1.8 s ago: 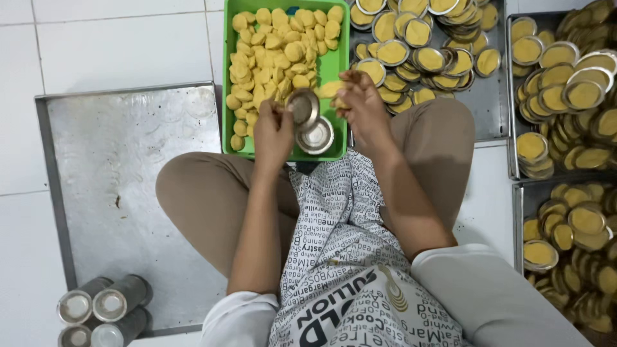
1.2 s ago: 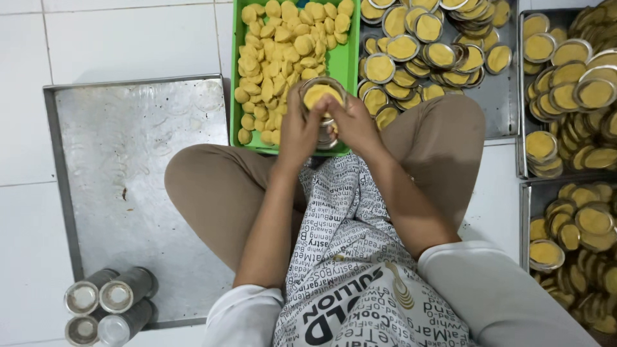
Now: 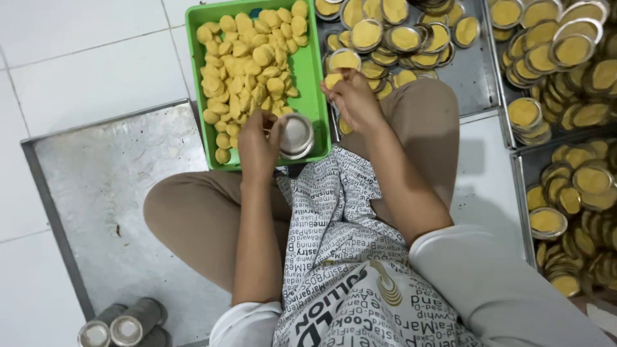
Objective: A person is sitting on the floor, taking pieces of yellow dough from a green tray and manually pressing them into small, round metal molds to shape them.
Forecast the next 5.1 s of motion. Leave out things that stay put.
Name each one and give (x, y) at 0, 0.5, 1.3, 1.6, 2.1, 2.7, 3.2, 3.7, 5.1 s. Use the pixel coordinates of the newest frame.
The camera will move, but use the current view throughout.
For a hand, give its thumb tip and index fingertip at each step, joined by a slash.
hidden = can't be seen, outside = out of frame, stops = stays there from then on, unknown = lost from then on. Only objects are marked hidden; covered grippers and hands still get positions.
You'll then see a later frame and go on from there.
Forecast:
round metal mold: (293, 133) (279, 114) (300, 124) (349, 37) hidden hidden hidden hidden hidden
round metal mold: hidden (294, 141) (294, 141) (294, 141) (294, 141) (289, 129) (269, 104) (269, 125) hidden
round metal mold: hidden hidden hidden hidden hidden (296, 147) (296, 147) (296, 147) (295, 128)
yellow dough piece: (334, 80) (277, 112) (302, 125) (349, 37) hidden hidden hidden hidden hidden
yellow dough piece: hidden hidden hidden hidden (275, 87) (278, 91) (286, 115) (273, 121) hidden
left hand: (282, 117)/(275, 117) (280, 111)/(271, 111) (289, 112)/(294, 97) (261, 107)/(262, 98) (289, 127)/(287, 116) (280, 124)/(273, 122) (274, 108)/(257, 99) (261, 109)/(270, 106) (282, 118)/(274, 123)
right hand: (332, 88)/(334, 72) (280, 111)/(292, 86) (304, 111)/(300, 117) (354, 42)/(350, 46) (273, 84)/(293, 81) (283, 90)/(288, 83) (278, 122)/(279, 104) (269, 123)/(277, 129) (326, 84)/(334, 77)

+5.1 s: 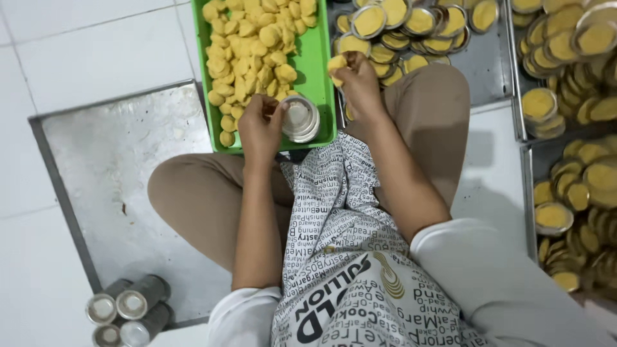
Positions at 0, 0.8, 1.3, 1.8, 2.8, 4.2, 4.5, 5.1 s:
round metal mold: (298, 115) (279, 118) (287, 110) (332, 74) hidden hidden hidden hidden
round metal mold: hidden (302, 131) (302, 131) (302, 131) (278, 101) hidden hidden hidden
yellow dough piece: (336, 65) (279, 119) (283, 109) (331, 76) hidden hidden hidden hidden
yellow dough piece: hidden hidden hidden hidden hidden (282, 70) (281, 73) (296, 124)
left hand: (285, 103)/(276, 108) (265, 107)/(268, 98) (297, 111)/(276, 83) (283, 111)/(287, 104) (260, 98)/(269, 96) (282, 114)/(281, 107) stops
right hand: (332, 69)/(341, 62) (271, 116)/(274, 104) (282, 105)/(284, 102) (339, 64)/(340, 72) (271, 100)/(277, 96) (274, 77)/(277, 52) (289, 77)/(288, 63) (297, 127)/(303, 110)

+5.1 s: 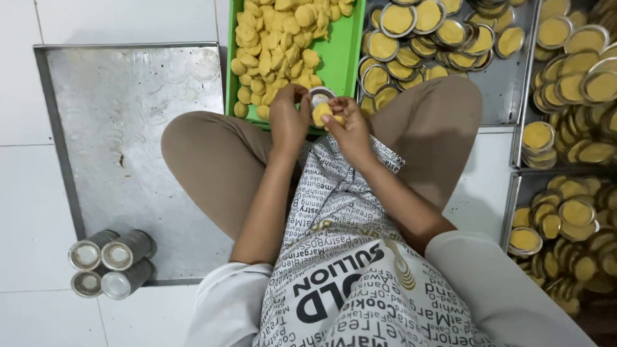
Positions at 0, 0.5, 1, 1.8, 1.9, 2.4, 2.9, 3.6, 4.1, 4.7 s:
round metal mold: (319, 103) (314, 95) (315, 112) (369, 85) (395, 47) hidden hidden hidden hidden hidden
round metal mold: hidden hidden hidden (321, 108) (321, 108) (323, 106) (321, 95) (338, 109) (392, 60) hidden
yellow dough piece: (322, 114) (312, 102) (312, 116) (369, 87) (397, 47) hidden hidden hidden hidden hidden
yellow dough piece: hidden (344, 106) (332, 135) (383, 111) (396, 76) (366, 72) (322, 99) (337, 110) (390, 60) hidden
left hand: (307, 97)/(306, 94) (315, 99)/(302, 94) (307, 111)/(304, 91) (318, 115)/(325, 100) (313, 106)/(320, 94) (310, 98)/(303, 92) (319, 96)/(307, 96) (327, 93)/(334, 81) (328, 95)/(330, 87) (312, 101)/(309, 94)
right hand: (323, 117)/(332, 101) (317, 107)/(331, 87) (327, 97)/(321, 109) (378, 80)/(374, 89) (400, 50)/(400, 55) (361, 72)/(373, 63) (318, 106)/(325, 88) (336, 100)/(333, 98) (410, 51)/(402, 65) (311, 29)/outside

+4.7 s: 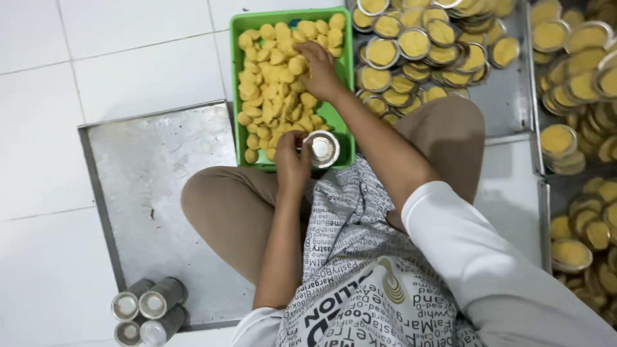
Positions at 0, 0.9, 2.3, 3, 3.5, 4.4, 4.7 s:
round metal mold: (321, 148) (310, 125) (327, 138) (416, 42) hidden hidden hidden
round metal mold: hidden (322, 148) (322, 148) (322, 148) (318, 132) (326, 138) (336, 151)
yellow dough piece: hidden (318, 124) (329, 139) (414, 42) hidden hidden hidden
yellow dough piece: hidden hidden hidden (396, 86) (328, 123) (324, 138) (336, 150)
yellow dough piece: hidden hidden hidden hidden (350, 125) (359, 152) (361, 160)
left hand: (307, 142)/(304, 135) (297, 125)/(301, 130) (318, 129)/(316, 114) (309, 137)/(311, 127) (302, 129)/(301, 134) (320, 134)/(317, 114) (325, 141)/(332, 126)
right hand: (303, 76)/(294, 47) (325, 128)/(318, 112) (327, 124)/(326, 134) (397, 60)/(394, 57) (328, 132)/(330, 111) (330, 125)/(325, 123) (341, 139)/(343, 150)

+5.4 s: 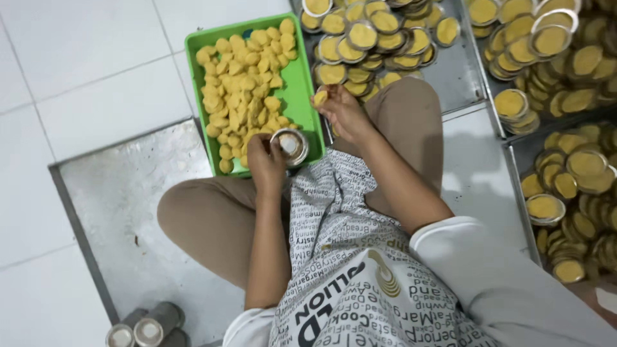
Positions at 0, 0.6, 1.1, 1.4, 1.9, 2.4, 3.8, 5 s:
round metal mold: (288, 147) (265, 145) (282, 141) (309, 153) hidden hidden hidden hidden
round metal mold: hidden hidden hidden (286, 147) (286, 147) (286, 147) (274, 136) (281, 137)
yellow dough piece: (320, 98) (280, 141) (290, 135) (307, 153) hidden hidden hidden hidden
yellow dough piece: hidden hidden hidden hidden hidden (273, 106) (281, 134) (281, 136)
left hand: (273, 140)/(269, 138) (271, 132)/(271, 129) (289, 138)/(272, 116) (295, 143)/(299, 136) (252, 138)/(249, 129) (277, 143)/(275, 132) (273, 132)/(265, 128) (287, 140)/(260, 118)
right hand: (318, 106)/(325, 89) (278, 145)/(277, 133) (296, 128)/(294, 137) (310, 140)/(312, 147) (300, 81)/(305, 80) (268, 117)/(276, 102) (292, 135)/(297, 123) (293, 125)/(290, 130)

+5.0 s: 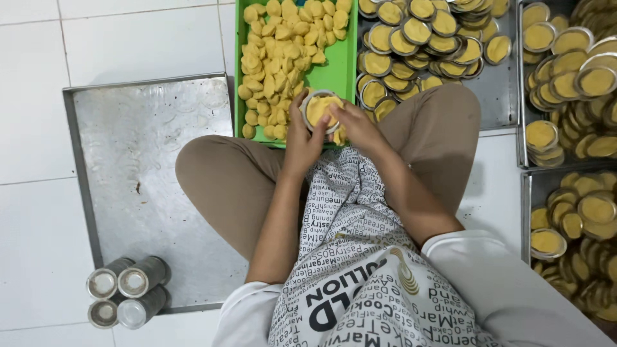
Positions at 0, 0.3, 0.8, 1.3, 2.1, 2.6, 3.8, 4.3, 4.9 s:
round metal mold: (323, 112) (326, 121) (374, 70) hidden hidden hidden hidden hidden hidden
round metal mold: (325, 127) (325, 127) (325, 127) (322, 124) (308, 100) (321, 110) (404, 18) hidden hidden
yellow dough piece: (322, 111) (327, 121) (373, 71) hidden hidden hidden hidden hidden hidden
yellow dough piece: hidden hidden hidden (373, 68) (311, 104) (320, 109) (404, 18) hidden hidden
yellow dough piece: hidden hidden hidden hidden (351, 94) (339, 132) (401, 54) (351, 80) (323, 113)
left hand: (330, 115)/(307, 87) (315, 108)/(327, 107) (316, 105)/(316, 94) (309, 116)/(304, 113) (310, 98)/(300, 91) (325, 107)/(311, 89) (318, 112)/(322, 100) (308, 111)/(302, 110) (316, 99)/(315, 93)
right hand: (336, 102)/(329, 108) (341, 106)/(326, 117) (382, 59)/(376, 64) (369, 80)/(378, 68) (357, 89)/(363, 85) (334, 107)/(326, 102) (409, 26)/(402, 29) (347, 86)/(357, 71) (321, 102)/(319, 107)

